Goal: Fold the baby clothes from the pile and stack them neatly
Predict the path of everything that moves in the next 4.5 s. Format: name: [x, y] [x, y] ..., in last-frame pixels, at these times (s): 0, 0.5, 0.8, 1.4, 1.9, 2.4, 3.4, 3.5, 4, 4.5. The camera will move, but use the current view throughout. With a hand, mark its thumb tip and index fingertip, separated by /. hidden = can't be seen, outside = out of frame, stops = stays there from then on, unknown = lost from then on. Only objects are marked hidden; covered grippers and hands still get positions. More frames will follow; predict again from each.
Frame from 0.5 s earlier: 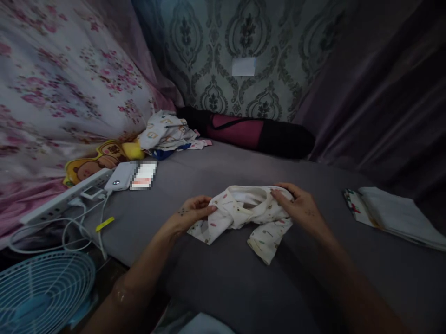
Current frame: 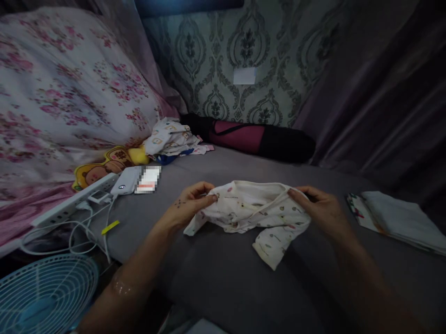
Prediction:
white patterned long-sleeve baby shirt: [249, 212] [263, 217] [262, 217] [266, 192] [286, 175] [285, 152] [280, 166] [279, 167] [278, 170] [280, 176]
left hand: [218, 198]/[215, 195] [223, 193]/[223, 191] [236, 192]/[234, 193] [254, 141]/[246, 144] [263, 135]/[253, 137] [264, 119]/[258, 126] [254, 126]/[252, 129] [255, 125]/[252, 128] [265, 131]/[259, 134] [267, 139]/[259, 144]
right hand: [289, 191]/[288, 193] [314, 193]/[310, 193] [314, 195]/[307, 194] [344, 166]/[333, 166] [367, 155]/[352, 156] [351, 146]/[333, 147] [346, 144]/[333, 143] [347, 143]/[335, 143] [347, 138]/[336, 137] [346, 151]/[333, 153]

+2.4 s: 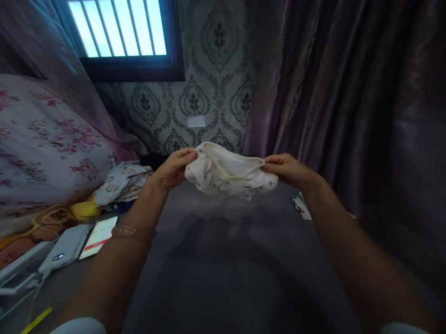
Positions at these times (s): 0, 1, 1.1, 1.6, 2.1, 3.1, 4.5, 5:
white patterned long-sleeve baby shirt: [229, 176] [232, 187] [232, 188] [230, 191] [231, 195] [229, 193] [233, 194] [236, 226]
left hand: [203, 158]/[204, 162] [202, 161]/[203, 163] [203, 160]/[203, 162] [210, 164]/[208, 166] [211, 170]/[208, 174] [210, 164]/[208, 167] [196, 159]/[200, 161] [179, 172]/[182, 164]
right hand: [259, 167]/[254, 168] [262, 164]/[257, 164] [262, 163]/[258, 164] [260, 161]/[256, 160] [259, 170]/[256, 171] [256, 159]/[252, 160] [274, 158]/[269, 157] [299, 168]/[286, 166]

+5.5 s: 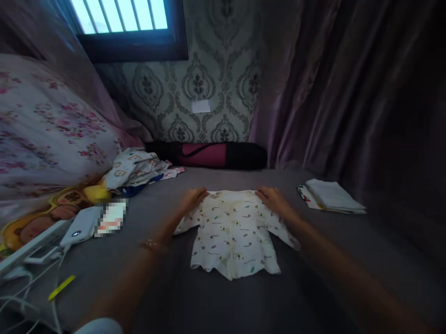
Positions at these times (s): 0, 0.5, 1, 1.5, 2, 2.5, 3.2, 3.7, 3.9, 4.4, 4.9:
white patterned long-sleeve baby shirt: [233, 234] [232, 233] [232, 223] [233, 218] [233, 215] [230, 213] [230, 213] [229, 214] [229, 215] [237, 216] [235, 213]
left hand: [207, 193]/[207, 197] [210, 194]/[209, 197] [215, 188]/[214, 191] [215, 186]/[214, 189] [222, 188]/[222, 185] [256, 195]/[260, 193] [258, 195]/[261, 193] [264, 199]/[260, 192] [266, 201]/[260, 193] [247, 187]/[247, 184] [183, 201]/[183, 203]
right hand: [257, 193]/[256, 194] [252, 196]/[252, 198] [250, 191]/[251, 194] [251, 187]/[252, 190] [277, 192]/[275, 197] [280, 219]/[283, 222] [291, 203]/[292, 202] [297, 203]/[296, 202] [300, 204]/[298, 205] [301, 205]/[297, 205] unknown

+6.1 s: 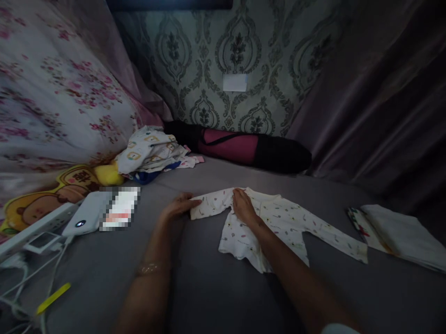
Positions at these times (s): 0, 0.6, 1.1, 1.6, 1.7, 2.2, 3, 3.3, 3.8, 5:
left hand: [203, 201]/[197, 204] [191, 191]/[190, 192] [191, 193]/[188, 196] [192, 193]/[189, 198] [192, 193]/[190, 199] [191, 193]/[188, 197] [205, 220]/[200, 225] [228, 240]/[221, 246] [232, 238]/[225, 241] [223, 238]/[220, 232]
right hand: [234, 197]/[232, 191] [232, 197]/[232, 190] [230, 197]/[232, 189] [250, 187]/[249, 192] [247, 187]/[248, 192] [248, 189]/[248, 188] [313, 263]/[314, 273] [304, 274]/[310, 283] [313, 269]/[316, 273] [319, 278]/[309, 270]

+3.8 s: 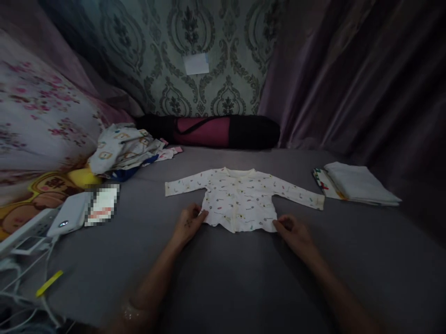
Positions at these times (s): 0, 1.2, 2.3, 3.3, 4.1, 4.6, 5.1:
left hand: [207, 210]/[202, 214] [200, 211]/[199, 209] [292, 239]/[285, 219] [228, 212]/[234, 209] [233, 226]/[232, 228] [239, 221]/[238, 223] [231, 222]/[234, 227]
right hand: [276, 220]/[279, 223] [282, 227]/[277, 223] [283, 192]/[276, 191] [245, 221]/[242, 217] [248, 205]/[248, 208] [248, 205]/[247, 207] [241, 227]/[239, 233]

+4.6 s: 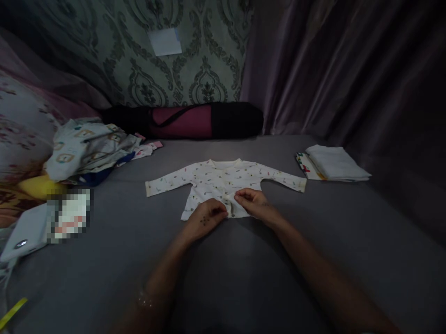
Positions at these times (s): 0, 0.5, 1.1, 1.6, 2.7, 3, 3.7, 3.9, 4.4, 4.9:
left hand: [226, 213]/[227, 215] [219, 215]/[222, 220] [190, 208]/[185, 214] [187, 213]/[176, 223] [215, 180]/[215, 183] [245, 172]/[250, 169] [262, 176]/[252, 165] [263, 176]/[252, 165] [255, 167]/[250, 162] [250, 177]/[250, 167]
right hand: [234, 196]/[234, 198] [230, 218]/[228, 224] [202, 189]/[197, 189] [195, 194]/[198, 181] [298, 176]/[298, 177] [298, 182]/[303, 183] [308, 174]/[307, 172] [307, 174]/[305, 174] [308, 173]/[307, 175] [251, 174]/[252, 167]

